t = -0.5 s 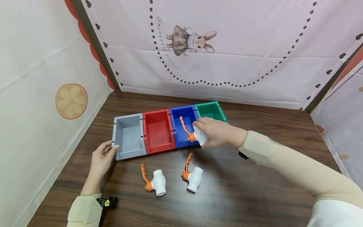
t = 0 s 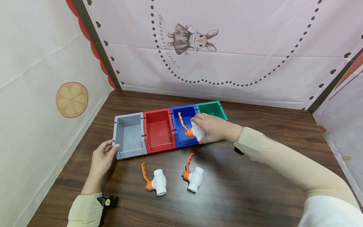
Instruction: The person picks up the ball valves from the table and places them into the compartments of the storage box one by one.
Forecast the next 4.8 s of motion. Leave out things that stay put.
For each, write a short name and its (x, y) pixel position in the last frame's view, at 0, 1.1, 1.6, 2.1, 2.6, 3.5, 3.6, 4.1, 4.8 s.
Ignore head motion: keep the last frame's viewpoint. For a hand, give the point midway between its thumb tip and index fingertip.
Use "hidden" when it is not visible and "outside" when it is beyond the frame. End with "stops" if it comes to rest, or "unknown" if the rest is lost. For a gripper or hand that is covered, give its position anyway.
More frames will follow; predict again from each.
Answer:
white ball valve with orange handle: (196, 131) (192, 128) (190, 129) (189, 128) (189, 129) stops
right hand: (192, 131) (188, 128) (187, 129) (186, 128) (185, 128) (185, 130) stops

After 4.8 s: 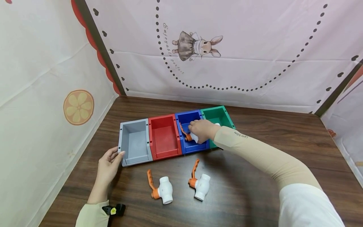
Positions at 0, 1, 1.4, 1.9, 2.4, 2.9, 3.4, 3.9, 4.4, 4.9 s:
right hand: (190, 136) (189, 136) (190, 134) (195, 130) (200, 138) (202, 152) (205, 167) (199, 183) stops

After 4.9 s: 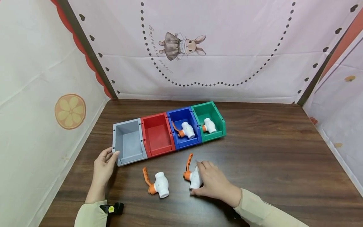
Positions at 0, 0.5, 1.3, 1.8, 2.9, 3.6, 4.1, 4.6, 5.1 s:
white ball valve with orange handle: (194, 178) (194, 177) (196, 177) (193, 171) (190, 158) (184, 151) (178, 146) (173, 143) (167, 140)
right hand: (191, 178) (192, 179) (193, 177) (191, 173) (188, 159) (181, 152) (175, 147) (171, 144) (164, 140)

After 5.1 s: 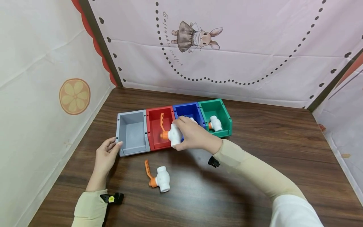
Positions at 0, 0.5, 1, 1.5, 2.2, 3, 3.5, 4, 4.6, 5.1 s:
white ball valve with orange handle: (173, 136) (169, 131) (167, 130) (166, 130) stops
right hand: (170, 135) (167, 130) (164, 130) stops

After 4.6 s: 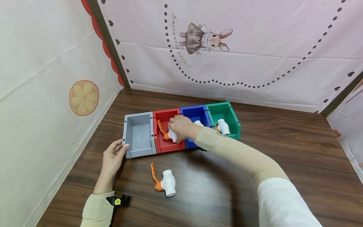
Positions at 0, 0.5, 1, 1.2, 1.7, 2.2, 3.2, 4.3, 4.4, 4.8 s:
right hand: (170, 135) (170, 135) (169, 135) (168, 135) (164, 130) (161, 132) (165, 159) (165, 178) (165, 179) (166, 184)

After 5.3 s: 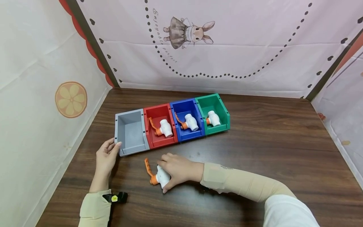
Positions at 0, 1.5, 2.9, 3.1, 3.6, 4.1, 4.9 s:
white ball valve with orange handle: (161, 177) (159, 166) (137, 138) (134, 137) stops
right hand: (157, 178) (156, 167) (134, 138) (131, 137) stops

